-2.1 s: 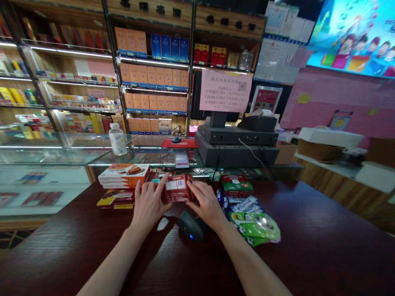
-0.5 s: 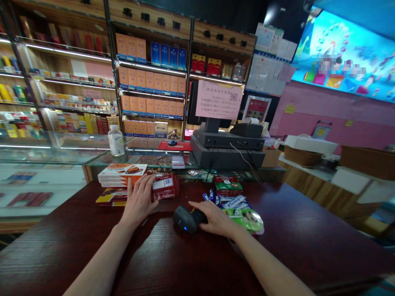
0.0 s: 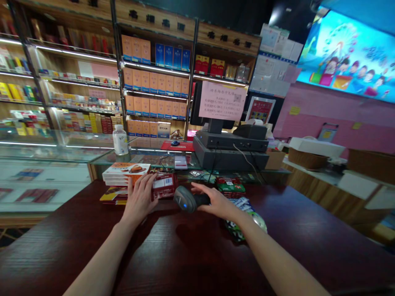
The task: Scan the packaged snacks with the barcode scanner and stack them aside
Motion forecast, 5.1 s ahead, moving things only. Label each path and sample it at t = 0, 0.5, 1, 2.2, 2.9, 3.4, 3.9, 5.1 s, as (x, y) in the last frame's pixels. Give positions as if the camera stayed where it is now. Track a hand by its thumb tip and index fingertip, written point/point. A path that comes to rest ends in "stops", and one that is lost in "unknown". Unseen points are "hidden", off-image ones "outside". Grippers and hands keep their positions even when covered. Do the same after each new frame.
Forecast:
green and maroon chocolate packet: (163, 186) (162, 186) (163, 186) (173, 190) (178, 191) (183, 189) (185, 186) (168, 185)
black handheld barcode scanner: (190, 200) (191, 194) (191, 204) (192, 221) stops
left hand: (153, 196)/(157, 175) (152, 196)/(156, 175) (153, 196)/(156, 175) (162, 198)/(166, 177) (167, 198)/(170, 178) (169, 193)/(166, 175) (165, 188)/(167, 187) (149, 190)/(157, 188)
right hand: (197, 209)/(191, 184) (199, 204)/(192, 179) (199, 214)/(193, 185) (195, 193)/(193, 184) (190, 192)/(191, 191) (195, 189)/(195, 188) (198, 188)/(197, 189) (181, 197)/(183, 182)

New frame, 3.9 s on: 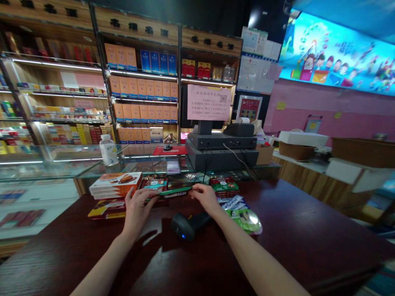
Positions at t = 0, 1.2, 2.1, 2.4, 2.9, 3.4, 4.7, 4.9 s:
green and maroon chocolate packet: (175, 192) (160, 192) (154, 186) (154, 186) (153, 188) (154, 186) stops
left hand: (156, 196)/(158, 195) (138, 200)/(147, 197) (140, 194)/(143, 190) (139, 194)/(142, 189) (139, 194)/(142, 190) (143, 193)/(142, 189) (165, 194)/(170, 185) (180, 193)/(184, 186)
right hand: (190, 192)/(189, 193) (174, 203)/(174, 187) (164, 193)/(165, 181) (163, 193)/(164, 181) (161, 195)/(164, 184) (161, 194)/(164, 182) (187, 195)/(186, 183) (201, 194)/(200, 182)

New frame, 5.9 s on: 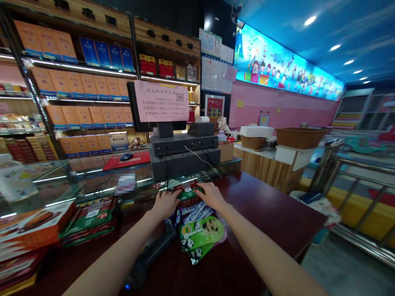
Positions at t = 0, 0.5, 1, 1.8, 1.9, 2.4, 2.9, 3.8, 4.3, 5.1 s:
green and maroon chocolate packet: (187, 192) (187, 193) (182, 194) (146, 202) (142, 203) (131, 209) (129, 212) (131, 219) (134, 211) (128, 222)
left hand: (178, 199)/(181, 191) (177, 198)/(179, 192) (169, 206)/(175, 197) (123, 225)/(129, 202) (118, 229)/(124, 204) (103, 239)/(109, 212) (102, 241)/(104, 215) (100, 241)/(104, 230) (110, 233)/(101, 212) (110, 238)/(107, 207)
right hand: (196, 191)/(196, 184) (196, 191)/(195, 186) (190, 201)/(189, 189) (163, 219)/(155, 197) (160, 220)/(151, 197) (155, 220)/(141, 201) (152, 218)/(141, 204) (155, 216)/(144, 217) (146, 213)/(151, 215) (139, 218)/(142, 218)

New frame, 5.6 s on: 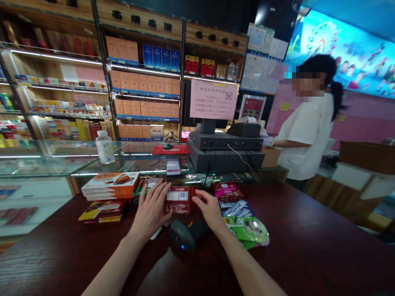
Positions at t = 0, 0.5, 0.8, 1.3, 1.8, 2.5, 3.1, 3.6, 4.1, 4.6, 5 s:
black handheld barcode scanner: (187, 234) (187, 234) (188, 234) (185, 232) (180, 206) (182, 205) (187, 227) stops
green and maroon chocolate packet: (178, 200) (167, 197) (160, 195) (157, 194) (151, 193) (153, 192) (154, 194) (157, 195) (166, 199) (168, 197) (173, 195)
left hand: (167, 207)/(172, 185) (157, 206)/(160, 184) (150, 205)/(153, 183) (146, 203)/(148, 182) (141, 203)/(145, 180) (141, 202)/(146, 182) (143, 203)/(147, 182) (147, 203)/(149, 182) (154, 207)/(158, 185) (159, 207)/(158, 182) (156, 197)/(150, 180)
right hand: (193, 197)/(191, 192) (197, 202)/(191, 192) (206, 232)/(188, 213) (194, 243)/(183, 219) (185, 220)/(181, 199) (188, 220)/(183, 201) (197, 235)/(184, 213) (198, 227)/(187, 207) (183, 199)/(182, 194) (185, 196)/(184, 197) (189, 193)/(189, 195)

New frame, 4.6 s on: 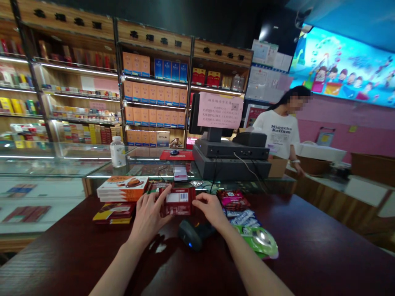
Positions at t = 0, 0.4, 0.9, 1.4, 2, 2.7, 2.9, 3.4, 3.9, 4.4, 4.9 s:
green and maroon chocolate packet: (177, 201) (181, 199) (183, 198) (184, 202) (173, 200) (161, 194) (161, 192) (160, 190) stops
left hand: (169, 211)/(169, 186) (167, 200)/(161, 184) (164, 202)/(165, 201) (165, 204)/(168, 204) (156, 203)/(159, 203) (150, 204)/(154, 194) (150, 201)/(154, 194) (148, 198)/(154, 194) (148, 197)/(154, 194) (146, 198)/(154, 190) (178, 192)/(184, 188)
right hand: (193, 201)/(192, 203) (198, 199)/(197, 201) (200, 199)/(197, 200) (200, 208)/(198, 199) (189, 213)/(188, 195) (172, 203)/(173, 190) (173, 200)/(172, 191) (170, 198)/(170, 193) (169, 197)/(169, 192) (178, 197)/(176, 190) (206, 201)/(203, 195)

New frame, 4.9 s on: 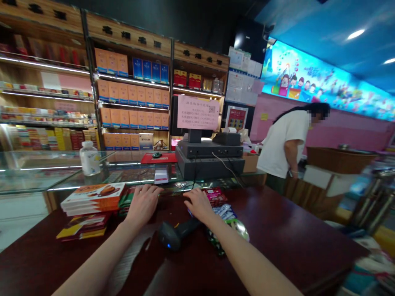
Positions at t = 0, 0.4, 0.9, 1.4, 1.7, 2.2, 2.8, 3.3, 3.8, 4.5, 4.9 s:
pink and maroon chocolate packet: (214, 196) (214, 196) (214, 195) (213, 195) (216, 191) (199, 187) (168, 191) (167, 193) (171, 199) (168, 201) (169, 203)
left hand: (156, 196)/(163, 191) (186, 193)/(190, 192) (198, 197)/(204, 194) (201, 198)/(205, 197) (205, 197)/(209, 192) (185, 195)/(190, 187) (151, 209)/(156, 193) (153, 212)/(154, 194) (156, 218)/(158, 200) (152, 206)/(149, 208) (154, 204)/(149, 194)
right hand: (185, 201)/(183, 196) (210, 198)/(207, 195) (224, 196)/(220, 192) (221, 198)/(218, 193) (225, 195)/(222, 189) (213, 200)/(207, 185) (186, 204)/(181, 189) (187, 203)/(180, 189) (191, 203)/(183, 197) (185, 202)/(185, 201) (185, 199)/(189, 187)

